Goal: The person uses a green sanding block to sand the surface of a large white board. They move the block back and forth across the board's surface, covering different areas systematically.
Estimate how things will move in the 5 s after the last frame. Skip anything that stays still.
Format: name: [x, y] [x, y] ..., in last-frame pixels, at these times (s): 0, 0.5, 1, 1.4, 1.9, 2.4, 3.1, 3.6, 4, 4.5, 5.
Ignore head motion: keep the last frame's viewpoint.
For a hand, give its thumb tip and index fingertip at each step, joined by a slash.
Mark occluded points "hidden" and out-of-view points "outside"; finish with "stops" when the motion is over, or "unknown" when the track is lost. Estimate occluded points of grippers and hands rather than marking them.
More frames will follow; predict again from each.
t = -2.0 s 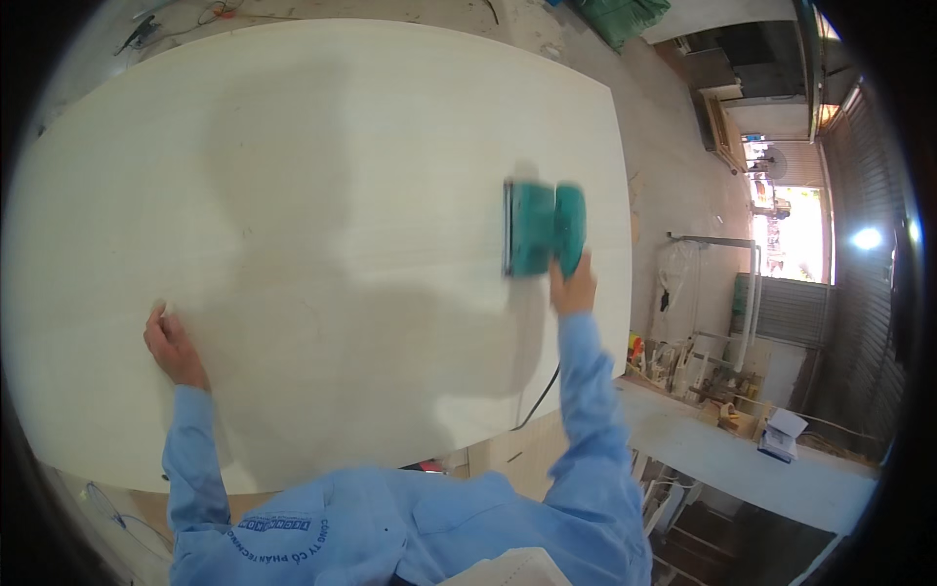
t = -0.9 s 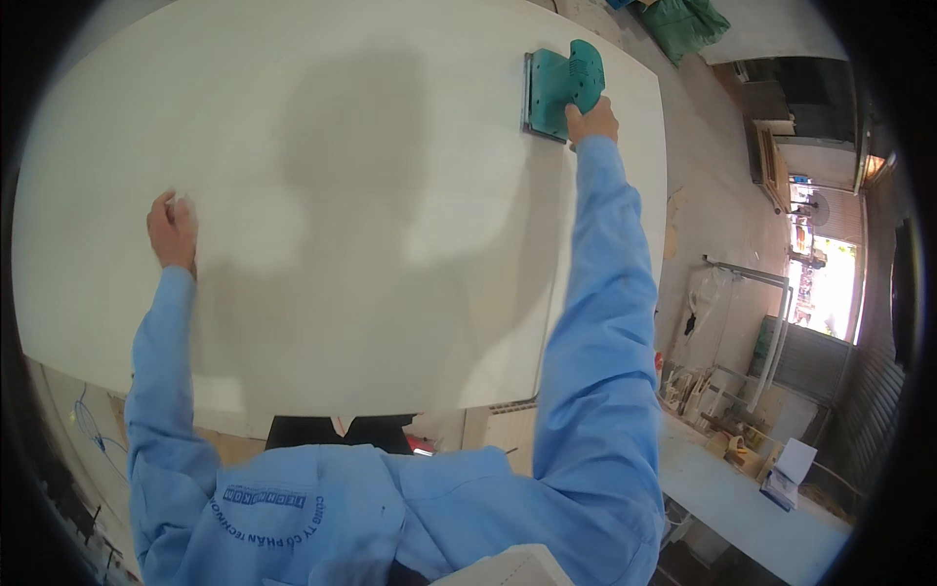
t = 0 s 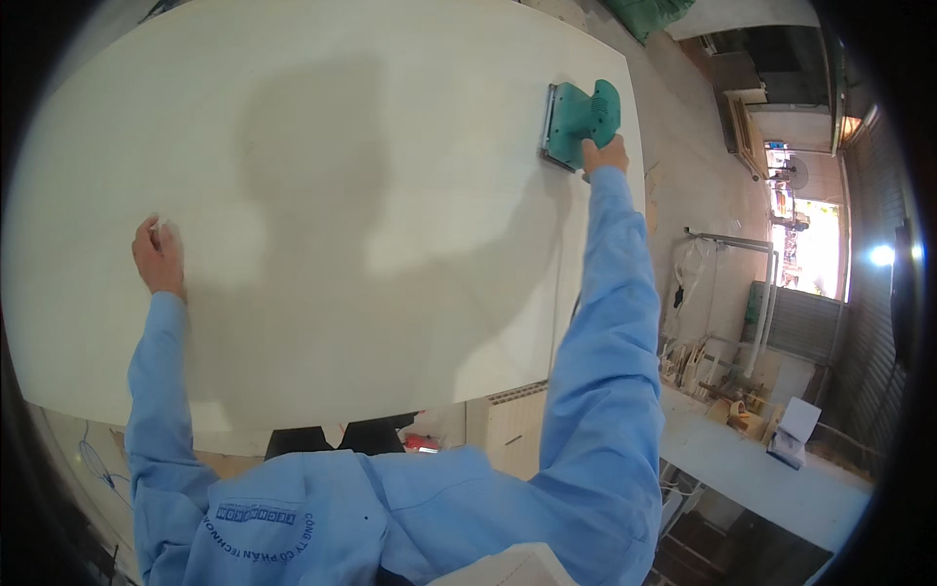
green electric sander: [580, 125] [523, 267] [484, 141] [376, 271] [328, 291] [247, 251] [185, 353] [247, 419] [120, 408] [373, 383] [150, 409]
left hand: [164, 226]/[155, 216] [175, 225]/[164, 215] [176, 214]/[167, 206] [152, 399]/[145, 383] [206, 424]/[182, 402] [278, 242]/[273, 204] [172, 334]/[167, 323] [264, 430]/[249, 412] [97, 399]/[94, 384] [416, 404]/[404, 383] [138, 403]/[138, 393]
right hand: [582, 145]/[601, 147] [527, 313]/[553, 300] [495, 177]/[522, 157] [397, 325]/[425, 294] [350, 342]/[375, 307] [271, 286]/[284, 249] [227, 375]/[218, 343] [297, 456]/[285, 426] [156, 424]/[142, 406] [401, 428]/[419, 401] [183, 435]/[173, 411]

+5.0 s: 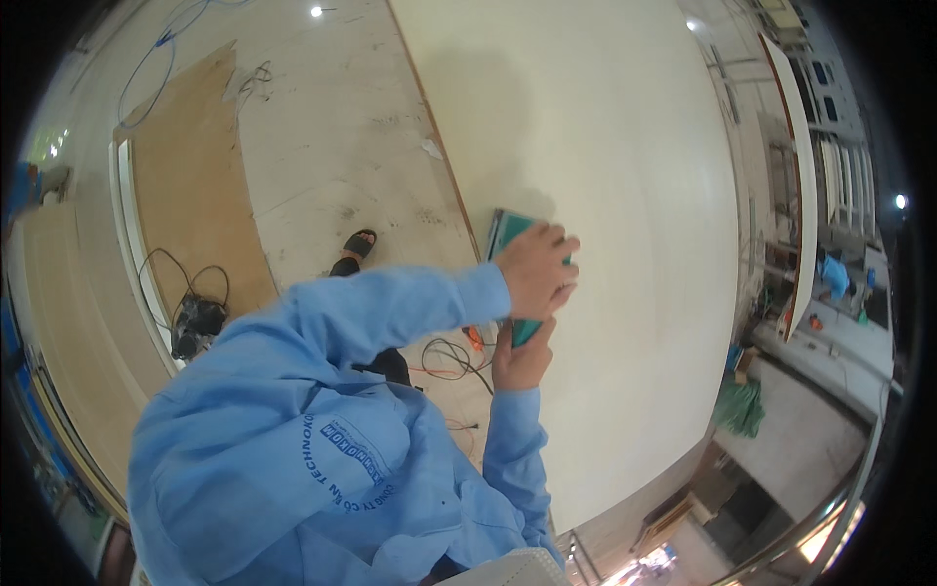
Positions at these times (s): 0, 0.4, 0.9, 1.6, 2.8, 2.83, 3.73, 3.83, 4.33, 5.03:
green electric sander: [527, 271] [454, 57] [505, 295] [531, 257] [478, 153] [471, 128] [506, 131] [532, 199] [568, 411] [617, 170]
left hand: [569, 288]/[564, 276] [491, 29]/[479, 22] [542, 303]/[541, 287] [572, 269]/[572, 252] [520, 153]/[517, 142] [513, 127]/[509, 118] [543, 123]/[544, 117] [568, 204]/[571, 194] [578, 445]/[583, 433] [652, 181]/[649, 178]
right hand: [509, 318]/[538, 309] [451, 89]/[484, 67] [494, 342]/[520, 325] [525, 311]/[550, 295] [496, 213]/[533, 165] [490, 188]/[526, 139] [508, 188]/[551, 141] [523, 256]/[571, 217] [540, 437]/[567, 445] [598, 196]/[648, 197]

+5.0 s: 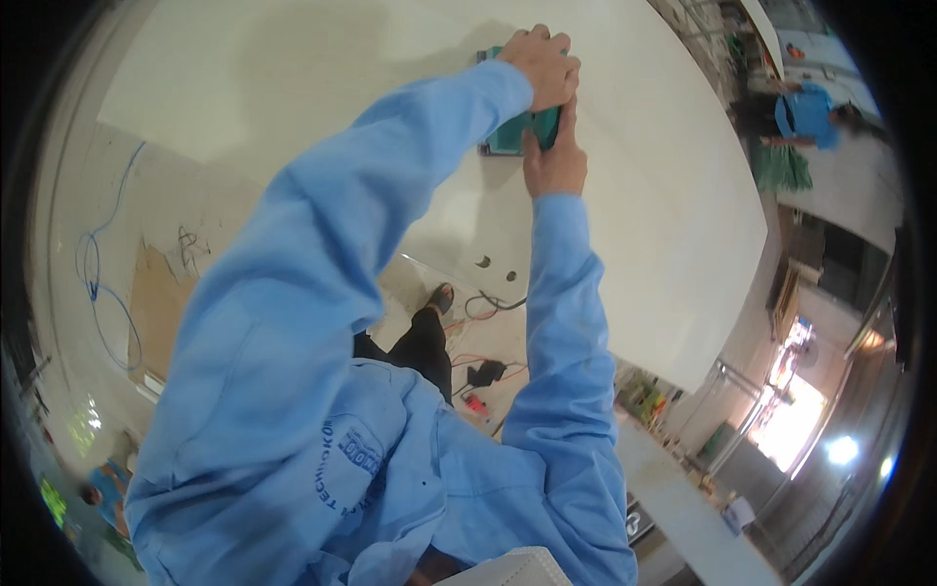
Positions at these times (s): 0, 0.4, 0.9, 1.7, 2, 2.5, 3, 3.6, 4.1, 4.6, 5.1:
green electric sander: [524, 103] [498, 257] [597, 96] [602, 75] [627, 16] [610, 22] [571, 115] outside [623, 87] outside [600, 84]
left hand: [567, 87]/[562, 82] [536, 275]/[541, 262] [636, 85]/[627, 78] [634, 72]/[630, 71] outside [632, 11]/[630, 12] [608, 121]/[616, 115] outside [659, 89]/[659, 82] outside [629, 95]/[637, 78]
right hand: [526, 145]/[574, 106] [488, 315]/[543, 281] [594, 117]/[640, 98] [604, 112]/[640, 88] [636, 25]/[664, 8] [609, 46]/[643, 24] [563, 171]/[607, 141] outside [619, 118]/[660, 101] outside [584, 125]/[626, 101]

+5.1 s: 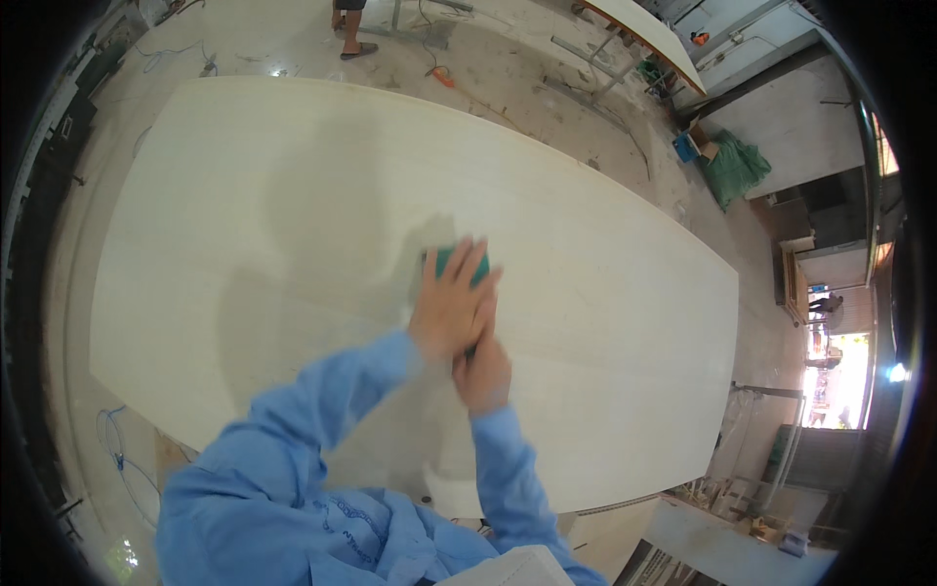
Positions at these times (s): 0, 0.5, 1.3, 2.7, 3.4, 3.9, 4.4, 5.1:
green electric sander: [457, 297] [480, 159] [429, 410] [508, 349] [558, 153] [599, 336] [557, 199] [605, 333]
left hand: [488, 298]/[496, 266] [509, 139]/[513, 127] [462, 437]/[471, 409] [544, 362]/[547, 343] [587, 126]/[587, 122] [628, 348]/[631, 331] [587, 181]/[585, 172] [636, 344]/[636, 330]
right hand: [456, 345]/[492, 300] [487, 183]/[518, 139] [434, 461]/[461, 428] [506, 394]/[548, 361] [567, 152]/[592, 125] [593, 374]/[632, 347] [569, 223]/[592, 181] [599, 368]/[637, 342]

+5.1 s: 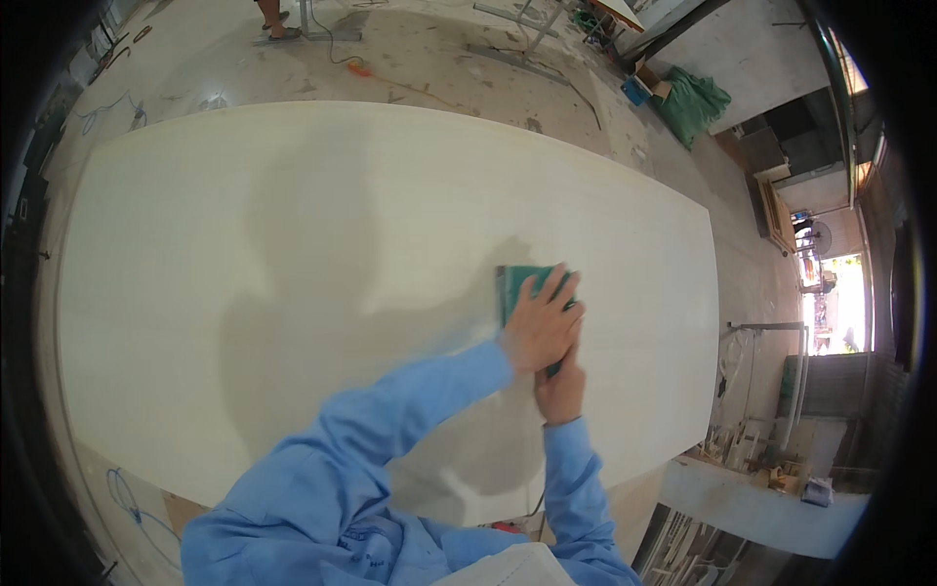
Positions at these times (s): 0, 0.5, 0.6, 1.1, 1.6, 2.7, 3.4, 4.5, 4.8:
green electric sander: [536, 312] [433, 152] [466, 136] [595, 239] [538, 226] [418, 176] [421, 272] [410, 110] [414, 168]
left hand: [576, 320]/[576, 302] [455, 111]/[456, 105] [493, 96]/[493, 91] [632, 238]/[630, 228] [575, 218]/[577, 208] [450, 153]/[453, 134] [457, 270]/[459, 248] [427, 80]/[431, 70] [437, 135]/[439, 120]
right hand: [537, 354]/[579, 317] [449, 169]/[464, 114] [483, 143]/[498, 100] [600, 269]/[634, 238] [548, 269]/[579, 221] [440, 205]/[461, 144] [448, 320]/[471, 255] [418, 126]/[439, 73] [431, 184]/[448, 120]

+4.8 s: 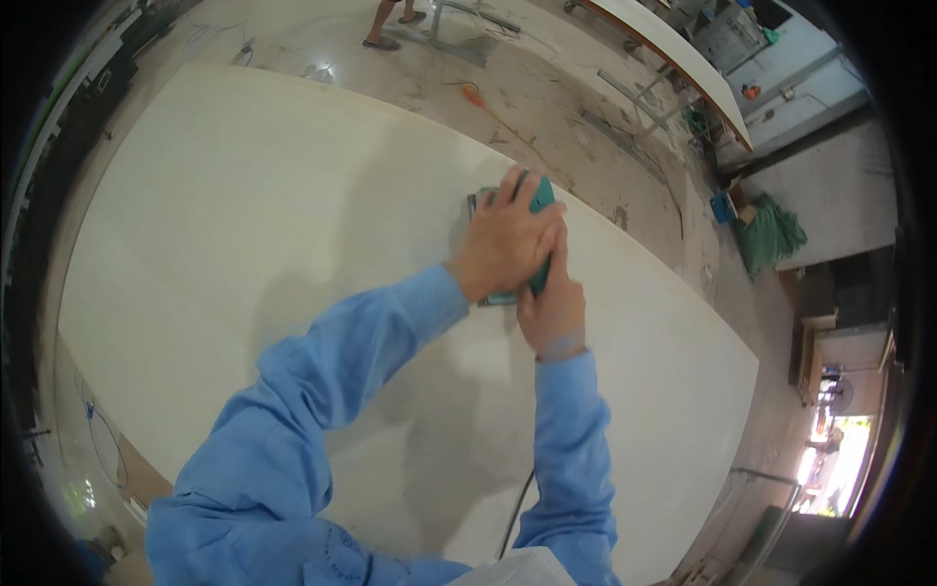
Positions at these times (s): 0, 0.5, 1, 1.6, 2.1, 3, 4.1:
green electric sander: [512, 242] [495, 236] [543, 197] [446, 464] [487, 388] [439, 430] [418, 547]
left hand: [550, 216]/[556, 198] [532, 224]/[539, 202] [576, 175]/[578, 166] [481, 499]/[493, 473] [527, 383]/[535, 357] [473, 431]/[482, 406] [443, 574]/[457, 563]
right hand: [525, 268]/[569, 205] [510, 280]/[553, 215] [546, 220]/[589, 170] [445, 518]/[501, 489] [488, 435]/[544, 392] [442, 483]/[490, 447] outside/[464, 571]

